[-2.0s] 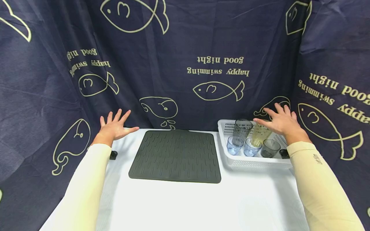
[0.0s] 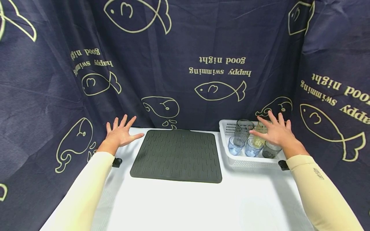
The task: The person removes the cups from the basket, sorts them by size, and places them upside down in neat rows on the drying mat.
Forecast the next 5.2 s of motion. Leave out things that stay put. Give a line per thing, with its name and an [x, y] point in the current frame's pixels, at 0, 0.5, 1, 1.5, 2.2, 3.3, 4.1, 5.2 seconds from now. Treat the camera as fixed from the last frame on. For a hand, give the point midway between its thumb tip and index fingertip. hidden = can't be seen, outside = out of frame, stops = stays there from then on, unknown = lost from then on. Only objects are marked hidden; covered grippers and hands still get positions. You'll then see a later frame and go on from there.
left hand: [138, 125] [144, 131] [154, 137] unknown
right hand: [257, 124] [257, 130] [260, 134] [266, 136] [274, 137] [274, 146] [274, 148] [276, 142]

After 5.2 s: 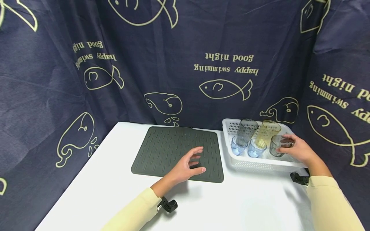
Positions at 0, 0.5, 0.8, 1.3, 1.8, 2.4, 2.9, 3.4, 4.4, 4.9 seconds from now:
short smoky gray glass: [279, 146] [278, 145] [274, 143] [261, 143] [246, 148] [231, 156] [225, 161] [221, 162] [217, 161] [212, 163]
left hand: [204, 158] [203, 156] [204, 155] [209, 155] [211, 155] [215, 158] [219, 159] [221, 161] [209, 159] [205, 161]
right hand: [281, 144] [278, 142] [274, 140] [261, 141] [248, 148] [232, 157] [224, 162] [221, 164] [219, 160] [216, 164]

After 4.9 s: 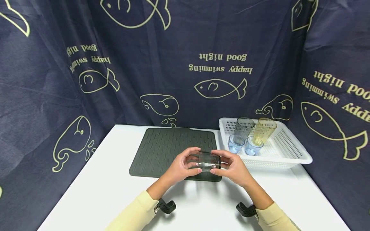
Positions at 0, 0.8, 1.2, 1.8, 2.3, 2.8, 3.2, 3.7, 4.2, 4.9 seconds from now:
short smoky gray glass: [209, 162] [201, 160] [196, 159] [190, 156] [187, 153] [185, 151] [183, 149] [179, 144] [174, 139] [170, 136]
left hand: [202, 160] [183, 159] [166, 158] [147, 159] [140, 163] [139, 165] stops
right hand: [213, 162] [204, 161] [198, 161] [192, 159] [189, 155] [186, 152] [184, 150] [181, 145] [176, 141] [172, 137]

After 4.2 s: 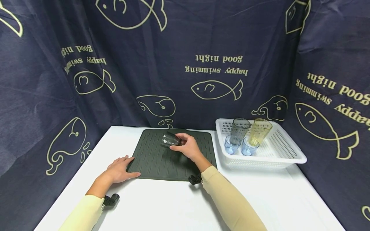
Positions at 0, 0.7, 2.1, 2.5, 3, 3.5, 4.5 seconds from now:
short smoky gray glass: [171, 141] [167, 137] [159, 135] [159, 135] [156, 137] stops
right hand: [173, 142] [169, 138] [160, 132] [159, 133] [156, 134] stops

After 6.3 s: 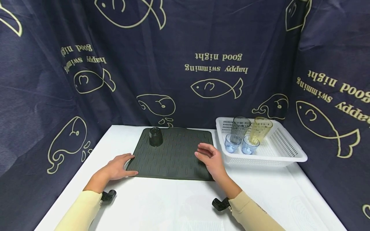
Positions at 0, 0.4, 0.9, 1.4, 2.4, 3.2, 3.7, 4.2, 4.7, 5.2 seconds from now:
right hand: [198, 150] [214, 154] [243, 148] [261, 138] [261, 135] [258, 139] [256, 141] [256, 141] [254, 142] [253, 143]

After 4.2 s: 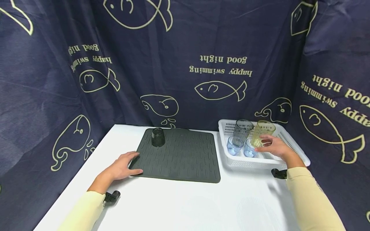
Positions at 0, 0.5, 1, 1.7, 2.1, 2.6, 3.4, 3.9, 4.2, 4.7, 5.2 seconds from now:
short blue glass: [252, 148] [252, 148] [252, 148] [251, 148] [251, 148] [252, 147] [253, 144] [251, 143] [246, 144] [235, 148] [221, 154]
right hand: [259, 144] [257, 145] [255, 145] [253, 146] [252, 146] [253, 145] [254, 141] [252, 140] [246, 141] [236, 147] [221, 155]

